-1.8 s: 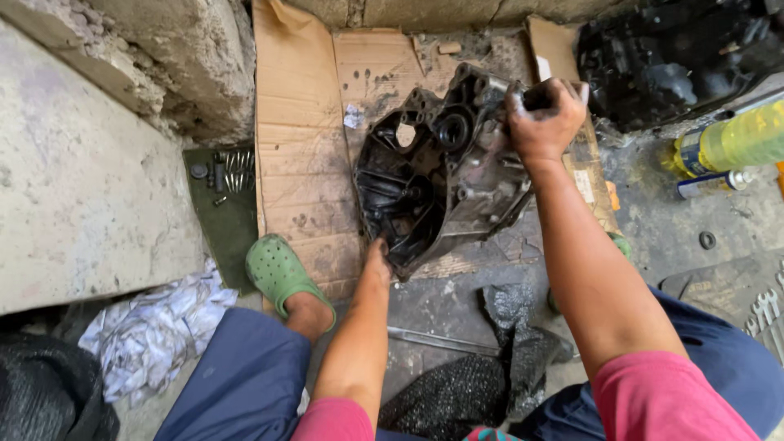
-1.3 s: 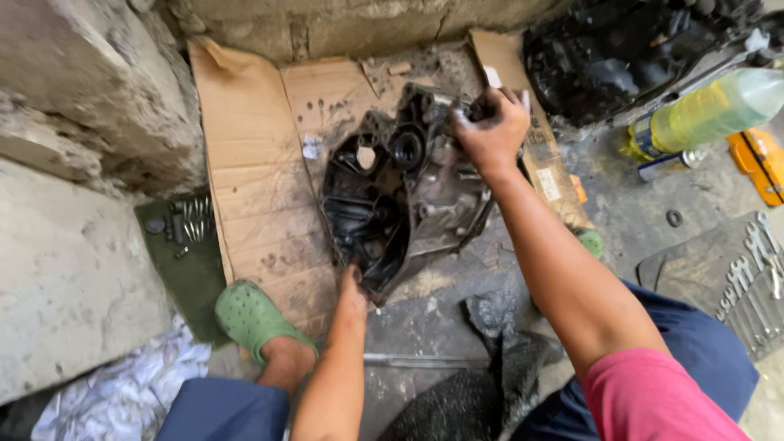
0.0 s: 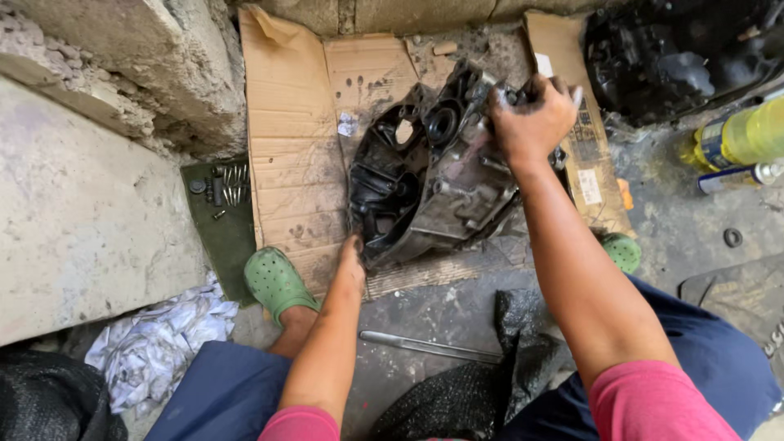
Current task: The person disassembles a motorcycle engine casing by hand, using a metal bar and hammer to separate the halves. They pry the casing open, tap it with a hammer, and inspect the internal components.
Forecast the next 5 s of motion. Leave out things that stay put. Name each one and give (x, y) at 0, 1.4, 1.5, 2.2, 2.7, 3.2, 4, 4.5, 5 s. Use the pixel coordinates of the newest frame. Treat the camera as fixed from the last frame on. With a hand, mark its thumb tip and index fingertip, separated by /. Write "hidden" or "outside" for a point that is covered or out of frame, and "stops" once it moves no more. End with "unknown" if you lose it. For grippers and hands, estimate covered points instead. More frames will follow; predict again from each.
metal engine casing: (443, 169) (449, 174) (444, 175) (456, 184) (458, 183) (446, 186) (472, 189) (469, 188) (476, 186)
left hand: (361, 218)/(370, 218) (361, 210)/(363, 218) (361, 208)/(364, 217) (386, 236)/(397, 234) (384, 236)/(394, 236) (379, 234)/(390, 238) (434, 138)/(409, 144) (465, 134)/(404, 134) (478, 119)/(406, 99)
right hand: (497, 89)/(528, 85) (501, 89)/(542, 78) (482, 107)/(512, 102) (476, 121)/(506, 98) (476, 119)/(507, 97) (468, 125)/(499, 103) (485, 112)/(515, 74) (553, 82)/(554, 74) (556, 118)/(557, 119)

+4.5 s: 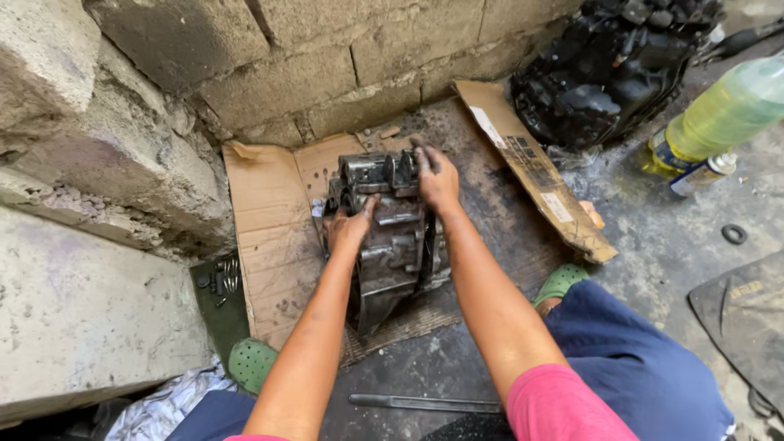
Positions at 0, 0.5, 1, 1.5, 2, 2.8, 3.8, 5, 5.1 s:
metal engine casing: (390, 239) (397, 236) (397, 236) (393, 241) (406, 230) (403, 231) (407, 230) (385, 234) (382, 237)
long flat metal pry bar: (426, 403) (426, 403) (426, 403) (426, 403) (446, 401) outside (735, 183) (559, 321) (559, 321)
small metal nut: hidden hidden hidden hidden hidden hidden hidden (483, 275) (500, 279)
left hand: (376, 197)/(339, 209) (379, 184)/(330, 183) (373, 185)/(329, 185) (368, 191)/(338, 193) (378, 179)/(341, 186) (400, 173)/(332, 181) (393, 175)/(333, 179) (337, 204)/(329, 205) (331, 201)/(314, 205)
right hand: (414, 144)/(419, 138) (437, 168)/(446, 169) (436, 173)/(446, 175) (474, 225)/(487, 225) (440, 395)/(436, 389) (687, 305)/(671, 281) (782, 231)/outside (494, 298)/(489, 279) (485, 283)/(480, 272)

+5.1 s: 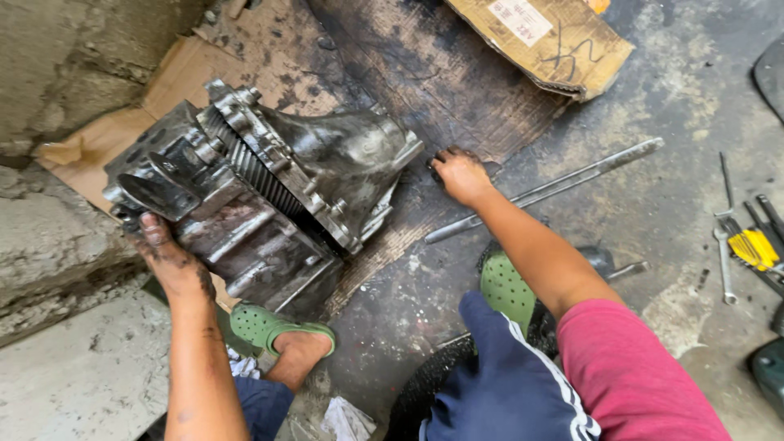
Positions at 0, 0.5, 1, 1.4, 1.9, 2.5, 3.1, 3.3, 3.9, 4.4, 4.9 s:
long flat metal pry bar: (544, 191) (544, 191) (545, 191) (551, 192) (548, 224) (583, 201) (564, 65) (554, 39) (522, 54) (450, 79) (459, 82)
small metal nut: (455, 159) (587, 136) (736, 111) stops
left hand: (143, 213)/(146, 209) (141, 226)/(159, 198) (157, 241)/(179, 208) (151, 230)/(178, 205) (146, 214)/(133, 220) (166, 192)/(142, 201) (181, 173)/(159, 180) (183, 157)/(146, 182) (189, 164)/(161, 176) (173, 179)/(155, 178) (159, 198)/(143, 207)
right hand: (437, 174)/(427, 162) (579, 141)/(584, 138) (565, 203)/(563, 170) (578, 194)/(568, 166) (604, 235)/(614, 196) (643, 208)/(660, 175) (673, 85)/(714, 39) (670, 42)/(711, 0) (677, 20)/outside (554, 30)/outside (582, 19)/(620, 6)

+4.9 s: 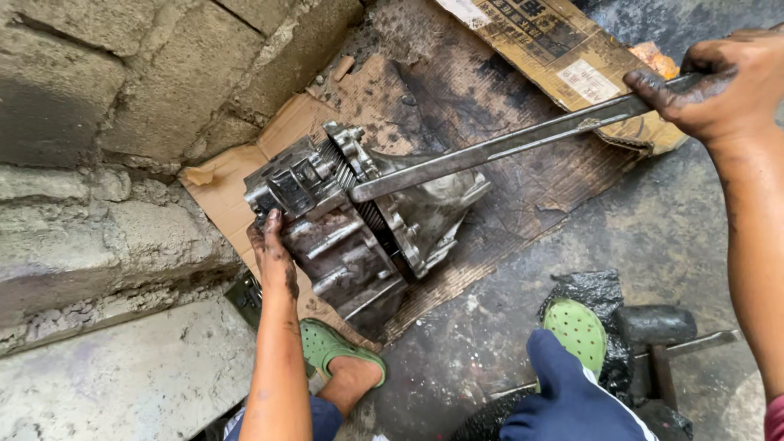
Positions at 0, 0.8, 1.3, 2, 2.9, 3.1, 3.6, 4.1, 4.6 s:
metal engine casing: (358, 220) (364, 203) (364, 203) (356, 225) (349, 216) (357, 217) (362, 222) (348, 225) (331, 238)
long flat metal pry bar: (533, 136) (545, 130) (556, 146) (533, 187) (763, 255) (646, 311) (515, 360) stops
left hand: (273, 217)/(255, 226) (543, 168)/(500, 130) (399, 196)/(352, 168) (282, 258)/(295, 249) (311, 277)/(320, 272) (318, 264)/(329, 273) (325, 252)/(332, 251) (335, 231)/(332, 234) (341, 227)/(338, 228)
right hand: (653, 85)/(691, 74) (699, 81)/(729, 95) (667, 117)/(691, 130) (590, 187)/(628, 190) (766, 263)/outside (709, 286)/(733, 295) (643, 358)/(671, 352) (686, 343)/(711, 325) outside

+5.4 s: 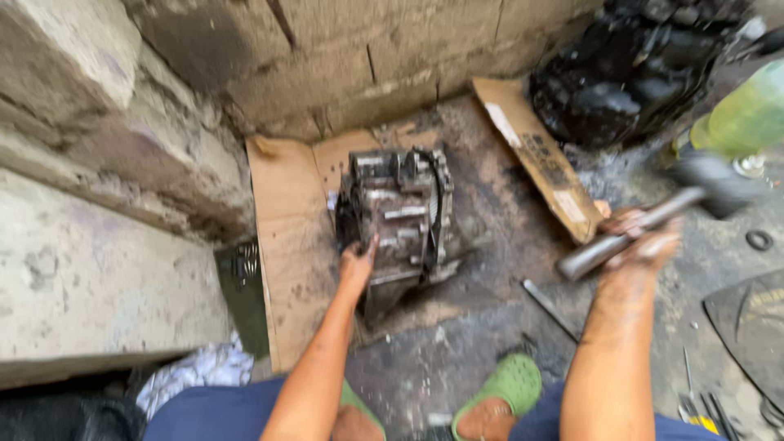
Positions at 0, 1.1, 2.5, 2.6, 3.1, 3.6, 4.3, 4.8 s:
black rubber mallet: (676, 205) (590, 175) (690, 187) (657, 195) (613, 132) (468, 220) (527, 189) (546, 208)
right hand: (686, 209)/(646, 219) (600, 174)/(578, 184) (697, 188)/(658, 198) (663, 208)/(611, 208) (597, 168)/(575, 168) (486, 231)/(464, 252) (528, 216)/(498, 233) (547, 227)/(510, 243)

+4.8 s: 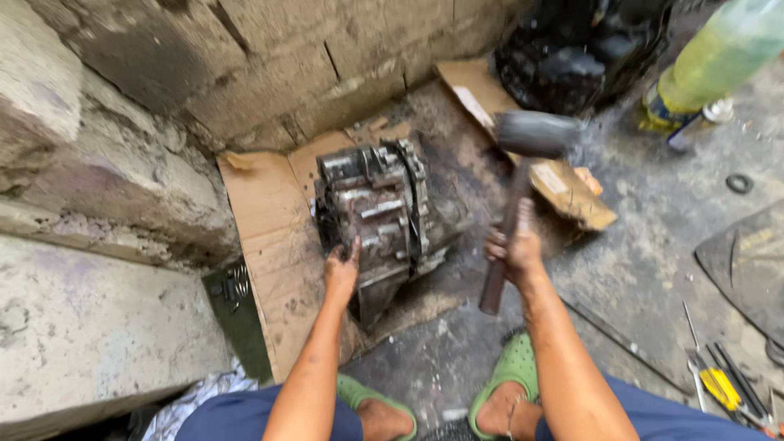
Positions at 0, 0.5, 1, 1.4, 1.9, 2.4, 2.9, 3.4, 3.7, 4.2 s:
metal engine casing: (380, 223) (382, 221) (380, 220) (378, 225) (383, 222) (391, 224) (386, 262) (396, 261) (392, 253) (387, 251)
black rubber mallet: (521, 184) (543, 188) (513, 162) (435, 208) (554, 161) (625, 182) (655, 166) (603, 170) (505, 197) (494, 217)
left hand: (359, 236)/(343, 241) (361, 236)/(348, 244) (358, 237)/(349, 245) (359, 234)/(343, 241) (362, 219)/(308, 205) (375, 145)/(361, 131) (390, 239)/(375, 228) (385, 244)/(375, 236) (385, 242)/(372, 233) (382, 226)/(367, 215)
right hand: (527, 203)/(493, 225) (543, 205)/(508, 221) (527, 188)/(495, 210) (445, 222)/(430, 250) (554, 184)/(572, 186) (644, 211)/(681, 217) (679, 195)/(728, 201) (617, 193)/(638, 184) (519, 222)/(509, 253) (499, 244)/(482, 276)

